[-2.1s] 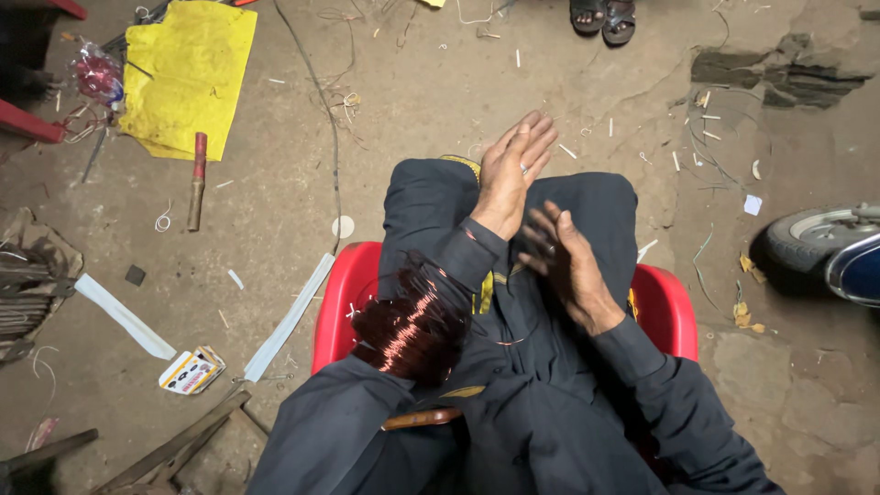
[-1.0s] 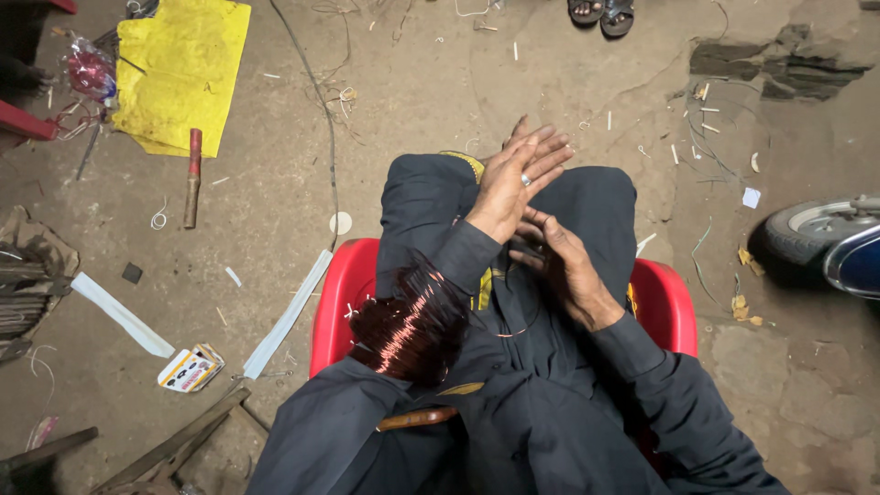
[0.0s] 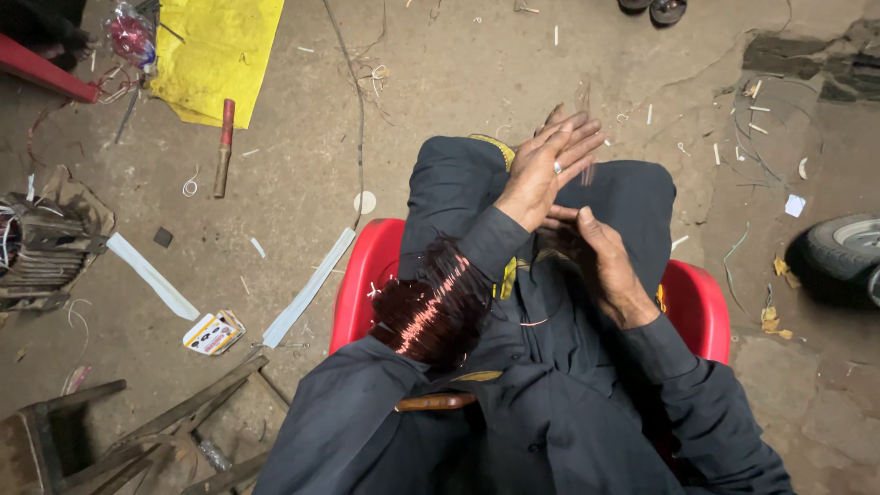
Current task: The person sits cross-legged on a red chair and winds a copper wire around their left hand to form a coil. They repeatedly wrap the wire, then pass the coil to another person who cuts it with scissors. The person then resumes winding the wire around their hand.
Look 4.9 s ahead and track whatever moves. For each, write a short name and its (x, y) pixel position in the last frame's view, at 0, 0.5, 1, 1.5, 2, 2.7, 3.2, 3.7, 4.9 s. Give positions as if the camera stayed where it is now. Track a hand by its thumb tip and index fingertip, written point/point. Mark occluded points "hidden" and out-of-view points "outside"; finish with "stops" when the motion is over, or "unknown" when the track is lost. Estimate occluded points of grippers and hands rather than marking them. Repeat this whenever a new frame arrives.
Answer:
bundle of copper wire coils: (429, 311) (428, 314) (417, 316) (421, 309) (411, 313) (412, 320) (409, 342) (412, 342) (415, 327)
left hand: (565, 126)/(585, 116) (574, 126)/(599, 114) (562, 124)/(585, 110) (568, 123)/(589, 110) (552, 132)/(563, 122) (563, 131)/(583, 121) (527, 126)/(587, 120) (513, 120)/(576, 117) (545, 132)/(596, 132)
right hand: (586, 212)/(548, 209) (581, 212)/(581, 187) (566, 213)/(565, 186) (570, 206)/(566, 178) (577, 205)/(553, 194) (584, 200)/(554, 192) (593, 198)/(607, 162) (612, 193)/(621, 166) (609, 193)/(617, 165)

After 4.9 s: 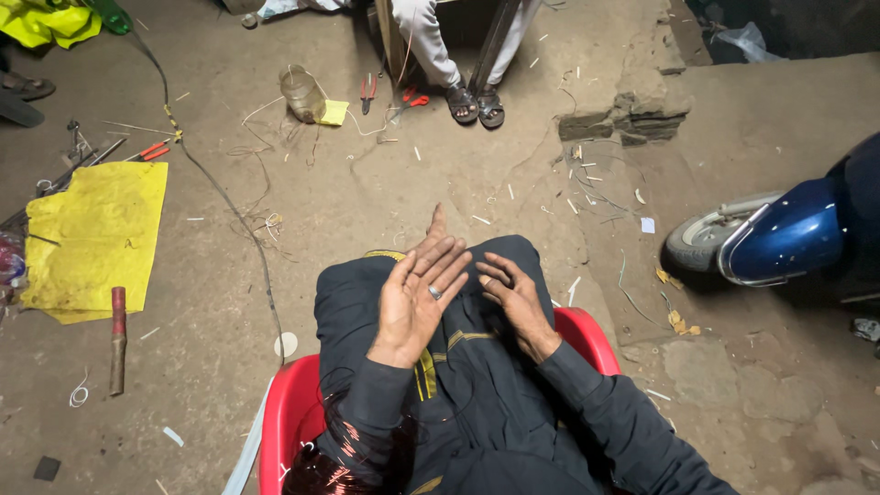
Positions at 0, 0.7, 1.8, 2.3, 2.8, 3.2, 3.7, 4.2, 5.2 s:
bundle of copper wire coils: (344, 467) (357, 453) (335, 477) outside outside (345, 475) (344, 474) (342, 483) outside
left hand: (410, 252)/(450, 240) (441, 246)/(474, 237) (424, 255)/(461, 251) (392, 276)/(416, 259) (390, 284)/(419, 269) (405, 292)/(425, 281) (424, 298)/(429, 288) (418, 295)/(426, 284) (423, 302)/(435, 292)
right hand: (485, 280)/(485, 255) (493, 280)/(491, 259) (480, 285)/(466, 276) (472, 260)/(430, 273) (467, 291)/(451, 293) (465, 287)/(451, 289) (465, 285)/(451, 286) (465, 281)/(453, 281) (463, 279)/(449, 276)

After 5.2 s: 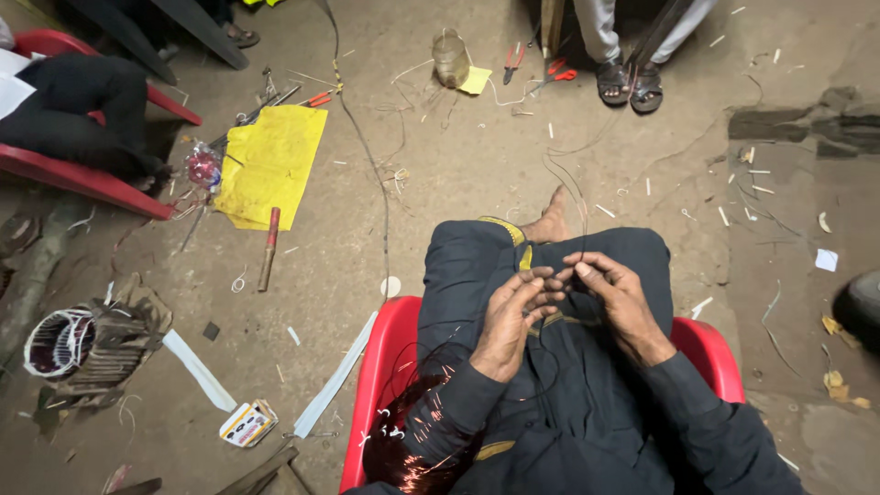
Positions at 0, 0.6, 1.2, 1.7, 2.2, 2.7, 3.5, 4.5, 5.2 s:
bundle of copper wire coils: (417, 451) (415, 457) (417, 447) (425, 417) (439, 426) (435, 445) (436, 445) stops
left hand: (535, 281)/(550, 274) (536, 285)/(550, 279) (538, 276)/(554, 267) (547, 231)/(559, 219) (568, 241)/(586, 232) (572, 273)/(597, 274) (565, 268)/(587, 253) (562, 269)/(601, 293) (553, 263)/(586, 256)
right hand: (582, 269)/(567, 263) (584, 269)/(571, 266) (590, 265)/(581, 241) (625, 256)/(589, 258) (622, 257)/(576, 265) (615, 258)/(586, 254) (623, 256)/(578, 261) (622, 253)/(571, 263) (617, 260)/(572, 271)

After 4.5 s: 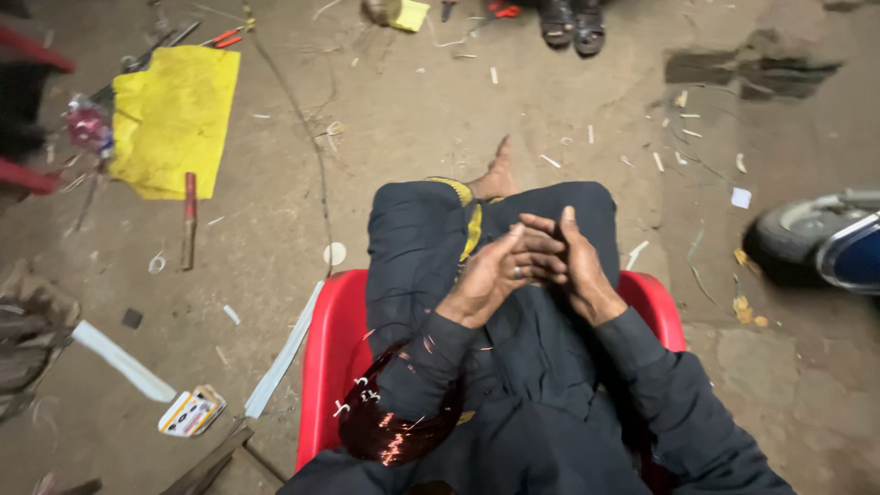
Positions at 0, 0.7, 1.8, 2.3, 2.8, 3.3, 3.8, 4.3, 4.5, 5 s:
bundle of copper wire coils: (396, 426) (397, 421) (394, 428) (397, 427) (399, 423) (404, 414) (405, 395) (396, 426) (402, 427) (391, 428)
left hand: (513, 228)/(553, 250) (503, 223)/(537, 212) (501, 227)/(538, 235) (491, 223)/(529, 231) (490, 225)/(523, 237) (488, 218)/(517, 232) (491, 206)/(520, 222) (488, 214)/(513, 227) (485, 212)/(509, 224) (481, 220)/(510, 229)
right hand: (571, 205)/(521, 218) (567, 211)/(522, 226) (562, 216)/(522, 227) (567, 213)/(531, 229) (560, 213)/(518, 222) (557, 212)/(518, 222) (549, 201)/(509, 211) (564, 210)/(523, 218) (558, 204)/(515, 215) (560, 211)/(516, 223)

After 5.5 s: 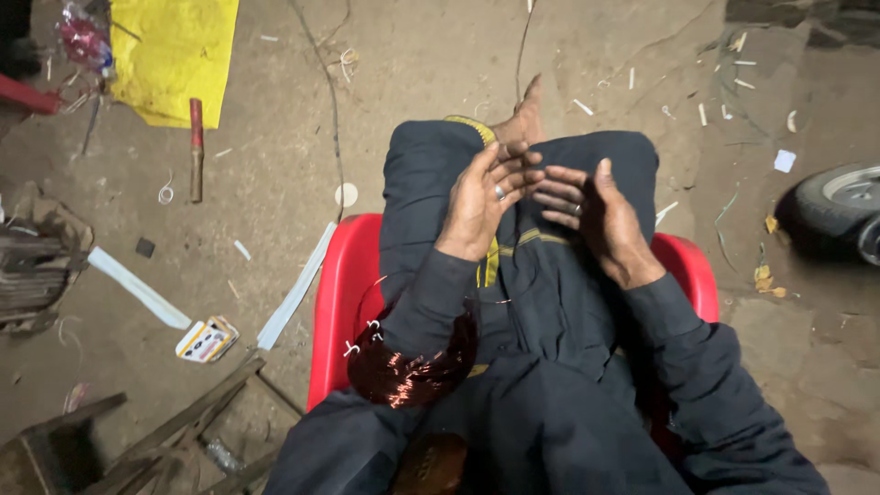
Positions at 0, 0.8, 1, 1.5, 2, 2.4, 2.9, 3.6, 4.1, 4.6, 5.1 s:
bundle of copper wire coils: (408, 368) (397, 367) (404, 367) (411, 310) (462, 211) (489, 217) (426, 248) (410, 254) (380, 139) (382, 110) (376, 113)
single copper wire coil: hidden (431, 319) (474, 294) (485, 234) (537, 138) (550, 138) (684, 50) (602, 61) outside outside outside
left hand: (491, 148)/(523, 150) (520, 148)/(558, 153) (532, 155)/(572, 164) (614, 63)/(643, 77) outside outside/(698, 11) (627, 90)/(666, 81) (587, 24)/(629, 18) outside outside (565, 3)/outside
right hand: (607, 161)/(548, 172) (571, 188)/(540, 197) (560, 222)/(540, 225) (569, 211)/(567, 195) (551, 152)/(570, 133) (546, 171)/(570, 142) (755, 41)/(733, 46) (652, 108)/(646, 87) outside outside outside

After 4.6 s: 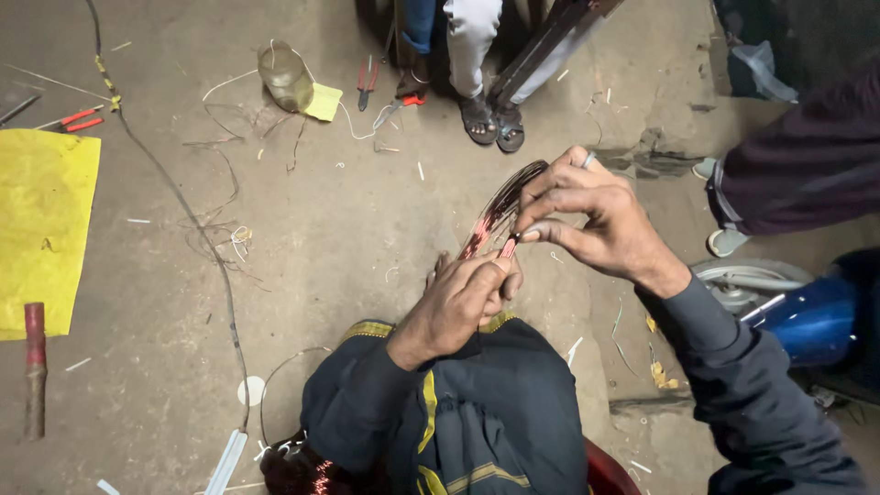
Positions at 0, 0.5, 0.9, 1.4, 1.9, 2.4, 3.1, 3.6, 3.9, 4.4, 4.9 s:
bundle of copper wire coils: (314, 473) (306, 481) (305, 475) (333, 373) (333, 337) stops
single copper wire coil: (500, 220) (508, 229) (504, 225) (491, 168) (472, 144) (474, 133) (468, 121) (473, 124) stops
left hand: (502, 285)/(502, 288) (497, 304)/(504, 290) (489, 229)/(503, 240) (463, 127)/(464, 128) (455, 106)/(455, 109) (451, 111)/(452, 115) (450, 104)/(455, 108) stops
right hand: (524, 239)/(521, 218) (534, 254)/(519, 220) (520, 204)/(523, 197) (492, 106)/(490, 106) (496, 59)/(486, 52) (483, 106)/(486, 97) (481, 89)/(487, 89) (484, 88)/(488, 87) (483, 90)/(487, 89) (483, 89)/(487, 88) (494, 19)/(498, 29)

